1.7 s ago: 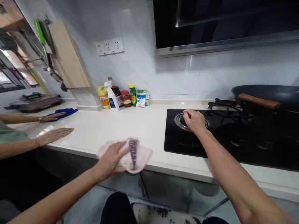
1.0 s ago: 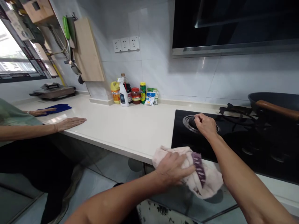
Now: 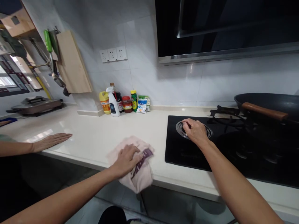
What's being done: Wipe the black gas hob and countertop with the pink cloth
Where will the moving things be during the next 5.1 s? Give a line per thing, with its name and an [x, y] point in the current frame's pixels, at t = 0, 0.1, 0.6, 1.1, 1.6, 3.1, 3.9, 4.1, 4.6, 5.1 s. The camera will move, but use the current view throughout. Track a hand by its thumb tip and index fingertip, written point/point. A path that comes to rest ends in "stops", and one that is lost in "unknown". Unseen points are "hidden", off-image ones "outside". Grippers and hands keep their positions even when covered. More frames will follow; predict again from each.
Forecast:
pink cloth with purple stripe: [135, 163] [144, 165] [161, 132] [167, 120] [178, 117] [210, 150] [177, 138] [174, 130] [182, 153] [217, 147]
left hand: [142, 156]/[140, 154] [150, 156]/[149, 157] [167, 125]/[164, 121] [171, 112]/[169, 113] [182, 110]/[181, 110] [208, 160]/[211, 149] [160, 129]/[162, 128] [158, 128]/[160, 127] [158, 128]/[159, 129] [157, 129]/[158, 129]
right hand: [185, 123]/[182, 123] [186, 123]/[183, 122] [176, 128]/[174, 129] [169, 133]/[170, 135] [173, 130]/[172, 132] [178, 125]/[175, 126] [166, 129]/[168, 125] [166, 121]/[167, 118] [170, 150]/[171, 138] [204, 137]/[209, 135]

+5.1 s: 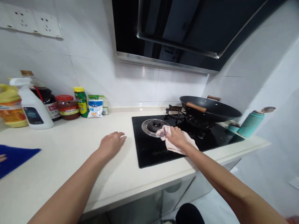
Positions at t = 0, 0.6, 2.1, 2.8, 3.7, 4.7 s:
pink cloth with purple stripe: [177, 140] [168, 163] [205, 133] [176, 124] [190, 149] [208, 149]
left hand: [124, 137]/[124, 136] [124, 138]/[123, 137] [129, 143]/[127, 142] [128, 143]/[127, 141] [138, 140]/[135, 139] [166, 145]/[165, 143]
right hand: [167, 134]/[169, 132] [162, 165]/[158, 153] [197, 127]/[196, 128] [170, 123]/[172, 120] [184, 152]/[182, 148] [198, 136]/[198, 138]

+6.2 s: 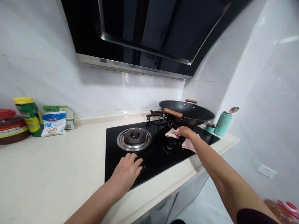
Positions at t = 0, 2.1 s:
pink cloth with purple stripe: [185, 138] [171, 133]
right hand: [175, 133]/[178, 135] [157, 134]/[157, 131]

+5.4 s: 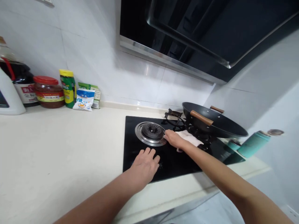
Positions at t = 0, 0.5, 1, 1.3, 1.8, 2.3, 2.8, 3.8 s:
pink cloth with purple stripe: [186, 139] [179, 139] [172, 140] [180, 171] [219, 164] [207, 149] [179, 134] [153, 165]
left hand: [158, 163]/[157, 162] [157, 163]/[156, 161] [158, 161]/[160, 153] [159, 160]/[160, 152] [159, 163]/[159, 157] [159, 163]/[159, 158] [159, 163]/[159, 157] [148, 136]/[147, 136]

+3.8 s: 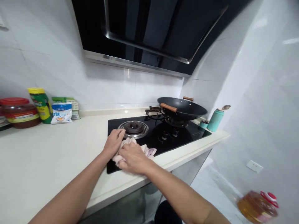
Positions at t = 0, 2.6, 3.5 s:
pink cloth with purple stripe: [132, 154] [112, 126] [124, 144]
left hand: [125, 132]/[126, 132] [72, 196]/[74, 178] [70, 187]/[71, 178]
right hand: [119, 164]/[120, 158] [107, 126]/[109, 123] [122, 149]/[121, 142]

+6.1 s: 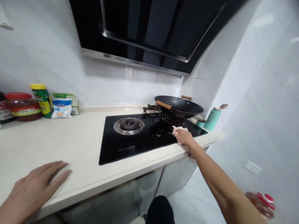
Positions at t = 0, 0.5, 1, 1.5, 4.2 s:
pink cloth with purple stripe: [183, 138] [139, 160] [112, 174] [196, 148] [184, 164]
right hand: [175, 132]/[175, 131] [127, 160]/[127, 152] [92, 189]/[94, 180] [191, 137]/[191, 138] [192, 152]/[194, 149]

